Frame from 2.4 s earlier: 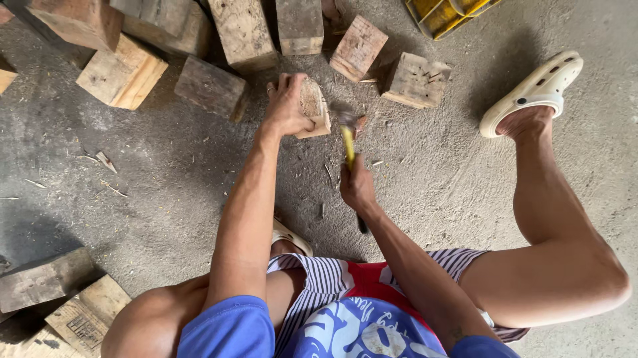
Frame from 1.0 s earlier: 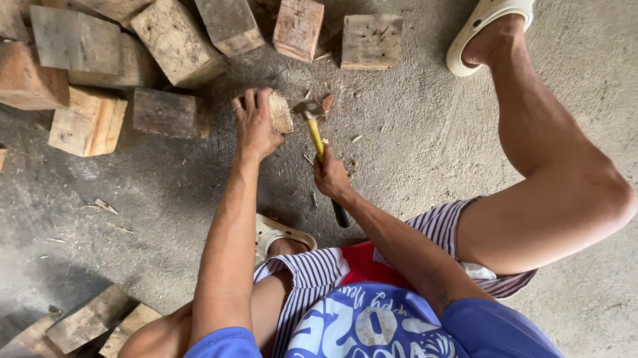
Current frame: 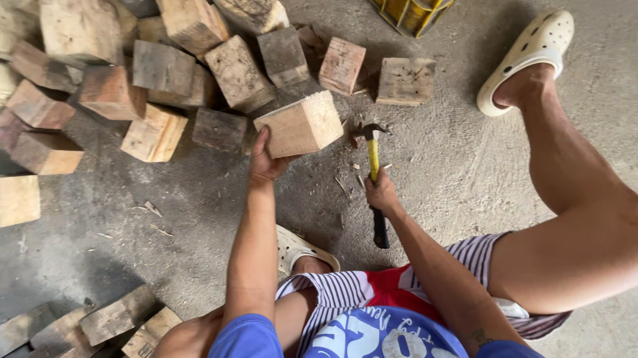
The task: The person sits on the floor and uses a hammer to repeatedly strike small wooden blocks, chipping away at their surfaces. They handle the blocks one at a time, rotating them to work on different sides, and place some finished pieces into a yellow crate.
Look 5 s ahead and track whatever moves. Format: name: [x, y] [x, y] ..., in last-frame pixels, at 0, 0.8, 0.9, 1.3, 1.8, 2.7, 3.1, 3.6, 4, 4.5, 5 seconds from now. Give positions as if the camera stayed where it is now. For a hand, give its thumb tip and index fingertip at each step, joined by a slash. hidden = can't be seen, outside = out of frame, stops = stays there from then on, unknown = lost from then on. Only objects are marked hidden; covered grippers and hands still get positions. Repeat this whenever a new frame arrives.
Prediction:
yellow-handled claw hammer: [375, 172] [385, 171] [383, 171] [382, 172] [385, 151] [386, 178] [398, 172] [366, 167] [435, 205] [450, 207] [432, 141]
pale wooden block: [299, 125] [300, 135] [302, 132] [308, 127] [324, 115] [323, 97] [325, 139] [326, 138] [330, 137] stops
left hand: [264, 131]/[278, 120] [274, 136]/[293, 143] [276, 134]/[294, 142] [282, 131]/[297, 137] [291, 120]/[318, 125] [295, 108]/[305, 99] [324, 168]/[294, 141] [329, 168]/[299, 144] stops
right hand: [367, 180]/[375, 179] [380, 179]/[387, 174] [380, 180]/[386, 177] [378, 180]/[384, 176] [372, 151]/[374, 156] [376, 182]/[380, 183] [388, 176]/[391, 175] [361, 171]/[366, 173] [387, 185]/[387, 178] [387, 179]/[379, 185] [393, 157]/[393, 142]

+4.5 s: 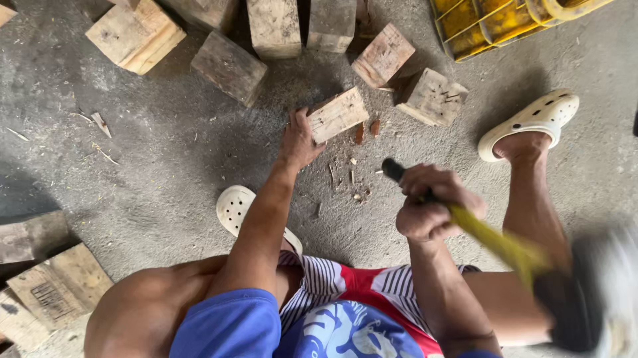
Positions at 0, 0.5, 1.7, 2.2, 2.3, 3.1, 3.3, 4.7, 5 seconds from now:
yellow-handled claw hammer: [483, 236] [518, 176] [378, 180] [381, 187] [383, 188] [390, 189] [394, 179] [414, 161] [400, 154]
pale wooden block: [337, 115] [340, 114] [337, 114] [342, 123] [341, 126] [318, 99] [331, 110] [338, 112] [334, 103]
left hand: [324, 147]/[303, 109] [328, 147]/[304, 112] [326, 144]/[304, 109] [361, 177]/[329, 145] [349, 173]/[327, 137] [313, 133]/[294, 91] [318, 140]/[305, 96] [327, 143]/[311, 96] [330, 140]/[306, 96]
right hand: [428, 188]/[412, 190] [469, 175]/[468, 160] [364, 190]/[372, 190] [372, 200]/[381, 194] [372, 199]/[381, 193] [381, 199]/[386, 196] [383, 185]/[387, 185] [391, 172]/[395, 167] [387, 167]/[386, 166]

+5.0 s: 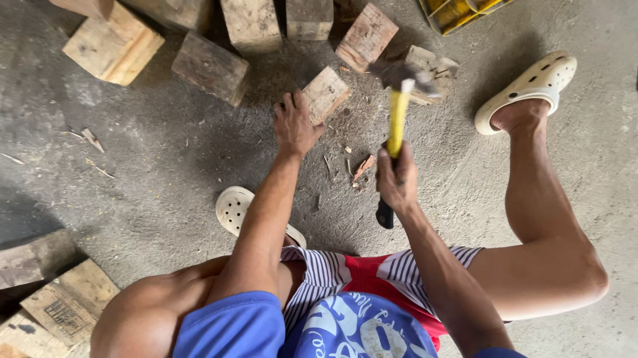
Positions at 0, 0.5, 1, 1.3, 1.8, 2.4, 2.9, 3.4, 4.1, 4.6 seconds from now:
yellow-handled claw hammer: [395, 139] [368, 152] [376, 153] [472, 136] [365, 165] [382, 164] [384, 153] [379, 153] [411, 142] [386, 153]
pale wooden block: [324, 95] [329, 105] [332, 101] [336, 100] [338, 97] [339, 102] stops
left hand: [324, 133]/[295, 91] [330, 138]/[302, 92] [331, 137]/[305, 93] [331, 137]/[307, 91] stops
right hand: [383, 153]/[382, 153] [362, 159]/[364, 158] [367, 158]/[370, 162] [428, 150]/[433, 143] [371, 172]/[373, 165] [379, 170]/[380, 162] [377, 155]/[381, 158] [375, 159]/[381, 160] [397, 152]/[396, 152] [378, 161]/[381, 163]

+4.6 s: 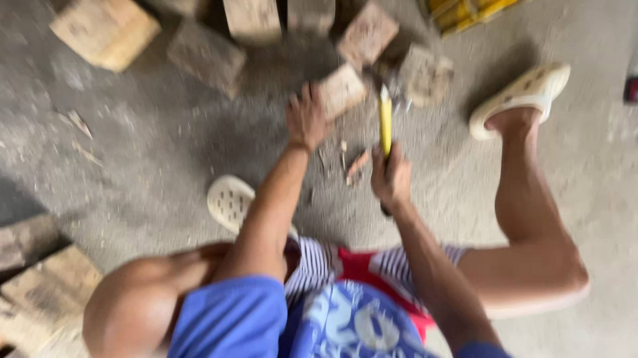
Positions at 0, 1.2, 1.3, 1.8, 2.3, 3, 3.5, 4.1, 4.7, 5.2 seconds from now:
yellow-handled claw hammer: [386, 142] [509, 118] [576, 182] [506, 119] [376, 134] [385, 166] [486, 137] [400, 142] [392, 169] [388, 170]
pale wooden block: [340, 92] [339, 85] [341, 90] [341, 83] [332, 77] [323, 96] [331, 89] [329, 87] [305, 100] [244, 110]
dark weathered wooden block: [206, 58] [206, 58] [206, 58] [206, 58] [206, 58] [206, 58] [206, 58] [206, 58] [206, 58] [184, 62]
left hand: [330, 122]/[311, 77] [331, 127]/[312, 77] [333, 128]/[312, 78] [329, 125]/[311, 76] [324, 125]/[307, 80] [307, 128]/[315, 94] [320, 129]/[300, 81] [322, 126]/[296, 78] [279, 134]/[275, 85] [229, 134]/[219, 91]
right hand: [377, 150]/[380, 153] [473, 139]/[460, 127] [516, 174]/[502, 155] [468, 132]/[462, 123] [369, 157]/[375, 157] [381, 176]/[386, 176] [464, 157]/[454, 139] [389, 158]/[393, 156] [395, 196]/[401, 170] [386, 193]/[392, 175]

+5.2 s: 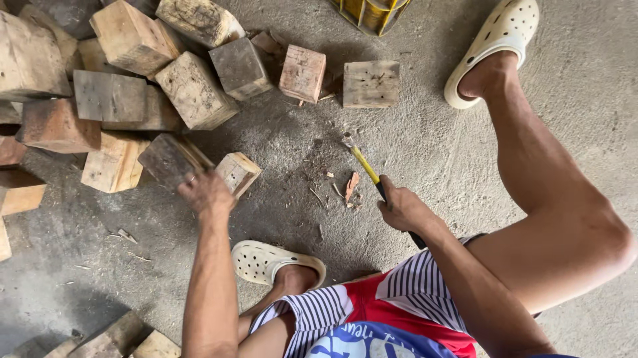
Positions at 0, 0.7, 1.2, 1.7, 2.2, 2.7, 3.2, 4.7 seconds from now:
yellow-handled claw hammer: [376, 179] [374, 181] [378, 181] [359, 161] [353, 137] [315, 156] [329, 155] [347, 160]
pale wooden block: [235, 175] [226, 187] stops
grey wooden block with nails: [371, 84] [366, 89] [295, 138] [287, 125] [290, 121] stops
left hand: [231, 198]/[211, 169] [357, 125]/[338, 78] [305, 169]/[267, 130] [311, 146]/[258, 131] [317, 147]/[263, 127] stops
right hand: [380, 203]/[384, 180] [374, 202]/[379, 184] [381, 198]/[385, 187] [345, 188]/[346, 181] [337, 167]/[334, 164] [309, 175]/[314, 176] [324, 165]/[333, 167] [345, 171]/[343, 173]

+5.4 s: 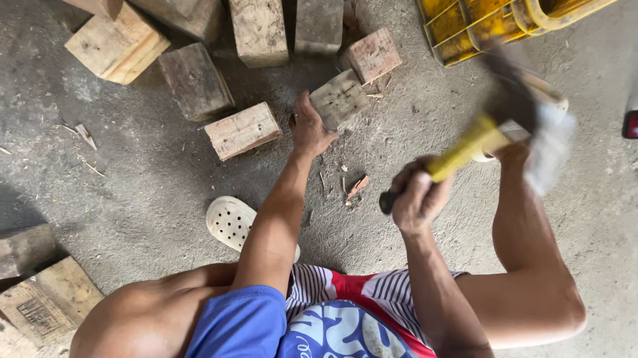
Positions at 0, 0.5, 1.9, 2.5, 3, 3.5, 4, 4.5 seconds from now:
yellow-handled claw hammer: [459, 154] [427, 143] [564, 270] [433, 150] [440, 154] [417, 139] [381, 153] [366, 152]
left hand: [339, 134]/[305, 92] [338, 134]/[303, 91] [339, 135]/[305, 94] [334, 141]/[301, 104] stops
right hand: [423, 176]/[418, 167] [402, 162]/[395, 162] [500, 240]/[483, 214] [412, 164]/[408, 161] [408, 175]/[401, 167] [400, 160]/[391, 161] [375, 159]/[372, 165] [374, 161]/[373, 161]

